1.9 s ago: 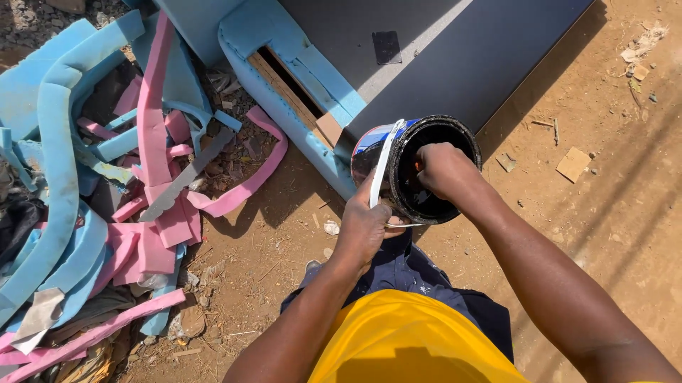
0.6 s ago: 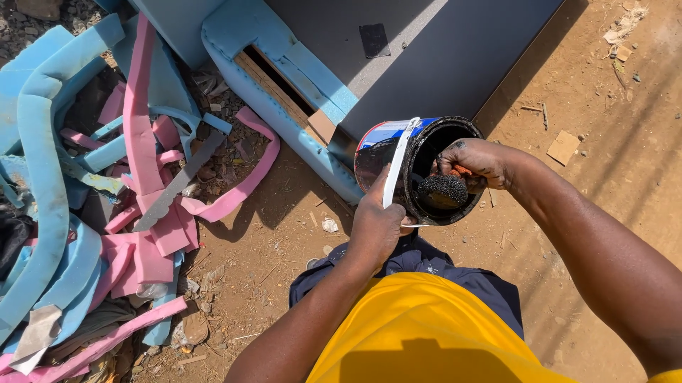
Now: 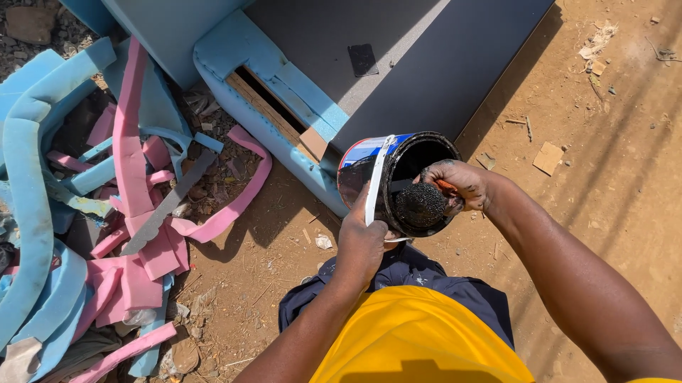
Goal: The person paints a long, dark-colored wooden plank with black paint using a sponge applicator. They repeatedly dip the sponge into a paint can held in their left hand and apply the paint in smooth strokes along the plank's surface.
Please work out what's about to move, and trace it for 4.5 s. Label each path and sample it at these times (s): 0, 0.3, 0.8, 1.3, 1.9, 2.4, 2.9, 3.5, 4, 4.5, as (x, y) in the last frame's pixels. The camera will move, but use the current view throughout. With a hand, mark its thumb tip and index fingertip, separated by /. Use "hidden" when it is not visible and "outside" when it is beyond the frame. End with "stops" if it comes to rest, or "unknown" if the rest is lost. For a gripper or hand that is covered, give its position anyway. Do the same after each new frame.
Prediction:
can of black paint with white handle: (401, 183) (379, 167) (332, 82) (326, 77) (336, 71) (336, 53) (342, 72) (326, 68) (336, 73) (333, 71)
orange sponge applicator with black tip: (425, 201) (460, 153) (422, 126) (396, 143) (415, 142) (462, 77) (364, 202) (479, 58) (391, 174) (415, 131)
left hand: (382, 228)/(370, 179) (360, 218)/(340, 179) (328, 150)/(294, 121) (325, 132)/(290, 114) (329, 127)/(299, 96) (332, 98)/(303, 73) (330, 115)/(304, 84) (331, 115)/(299, 85) (334, 118)/(303, 90) (330, 118)/(303, 92)
right hand: (430, 186)/(429, 186) (467, 145)/(455, 136) (417, 125)/(424, 115) (398, 147)/(398, 143) (416, 145)/(416, 140) (461, 76)/(466, 74) (363, 206)/(368, 206) (479, 57)/(484, 50) (390, 176)/(395, 175) (416, 133)/(420, 132)

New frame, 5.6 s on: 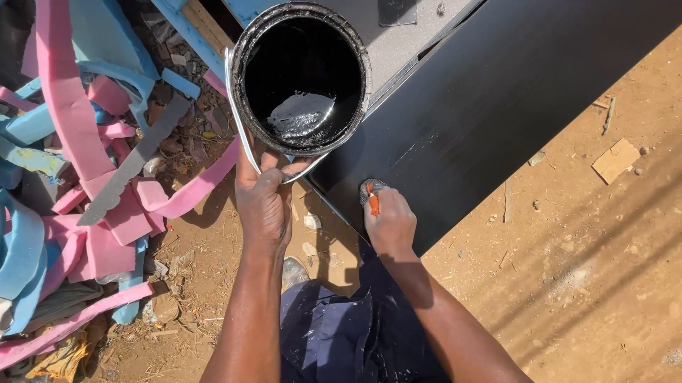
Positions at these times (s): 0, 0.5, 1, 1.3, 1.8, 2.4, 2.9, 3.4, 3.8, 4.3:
can of black paint with white handle: (300, 81) (303, 70) (263, 107) (238, 187) (273, 321) outside outside outside (305, 376) (313, 348)
orange sponge applicator with black tip: (372, 196) (564, 21) (314, 242) (363, 268) (382, 316) (376, 316) (371, 315) (378, 361) (366, 356) (355, 306)
left hand: (286, 181)/(245, 124) (297, 170)/(249, 118) (264, 201)/(209, 141) (246, 256)/(199, 199) (269, 357)/(241, 295) outside/(285, 328) outside/(288, 335) outside/(292, 334) outside/(290, 326) outside/(283, 307)
right hand: (372, 199)/(376, 200) (572, 17)/(576, 15) (324, 246)/(323, 235) (364, 277)/(371, 264) (374, 336)/(387, 295) (373, 260)/(369, 260) (376, 306)/(361, 288) (378, 350)/(368, 347) (355, 341)/(363, 347) (366, 300)/(349, 285)

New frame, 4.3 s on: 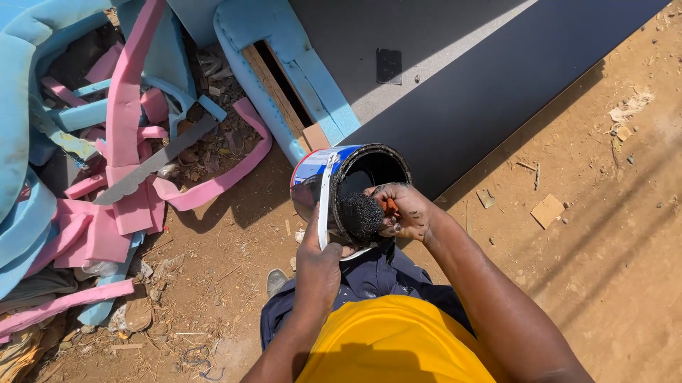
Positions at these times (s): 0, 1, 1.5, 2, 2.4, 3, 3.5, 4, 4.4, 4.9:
can of black paint with white handle: (352, 195) (322, 84) (339, 102) stops
orange sponge applicator with black tip: (367, 214) (416, 145) (427, 145) (412, 153) (378, 182) (327, 226) (410, 162) (536, 62) (437, 139) (356, 195)
left hand: (344, 248)/(321, 198) (303, 126)/(288, 102) (324, 125)/(312, 120) (332, 145)/(327, 140) (384, 173)/(385, 165) (401, 221)/(404, 217) (419, 195)/(423, 191) (478, 149)/(478, 148) (475, 168)/(476, 160) (398, 215)/(402, 212)
right hand: (376, 207)/(363, 199) (422, 146)/(419, 137) (436, 141)/(435, 141) (414, 153)/(416, 159) (379, 194)/(381, 196) (328, 227)/(330, 230) (414, 170)/(413, 165) (532, 63)/(541, 53) (437, 139)/(443, 140) (359, 204)/(359, 202)

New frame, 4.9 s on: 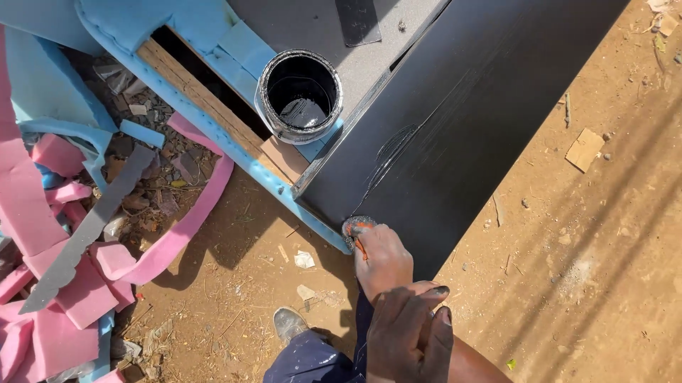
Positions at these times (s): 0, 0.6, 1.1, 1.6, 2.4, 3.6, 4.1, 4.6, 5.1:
orange sponge applicator with black tip: (358, 234) (538, 14) (490, 66) (316, 281) outside (387, 137) outside (415, 79) (325, 196)
left hand: (442, 314)/(445, 297) (559, 134)/(548, 122) (582, 156)/(561, 132) (465, 302)/(451, 268) (562, 133)/(532, 109) (454, 223)/(442, 201) (533, 99)/(510, 103) (507, 151)/(489, 144) (387, 315)/(387, 275)
right hand: (364, 246)/(364, 246) (553, 16)/(547, 14) (491, 65)/(491, 65) (319, 282)/(321, 284) outside (398, 143)/(400, 139) outside (418, 78)/(426, 80) (331, 201)/(331, 186)

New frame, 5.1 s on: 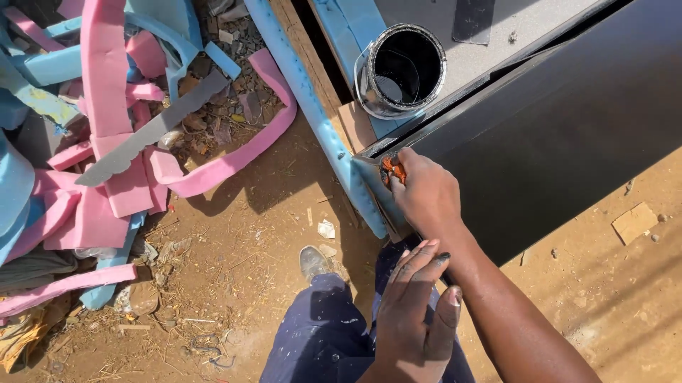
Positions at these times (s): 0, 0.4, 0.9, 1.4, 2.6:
orange sponge applicator with black tip: (391, 170) (412, 241) (471, 319) (464, 189) (400, 102)
left hand: (450, 291)/(447, 259) (436, 328)/(422, 286) (447, 345)/(424, 304) (349, 198)/(341, 180) (366, 87)/(364, 87)
right hand: (395, 177)/(400, 163) (415, 262)/(412, 250) (476, 316)/(472, 309) (468, 182)/(465, 166) (405, 86)/(401, 93)

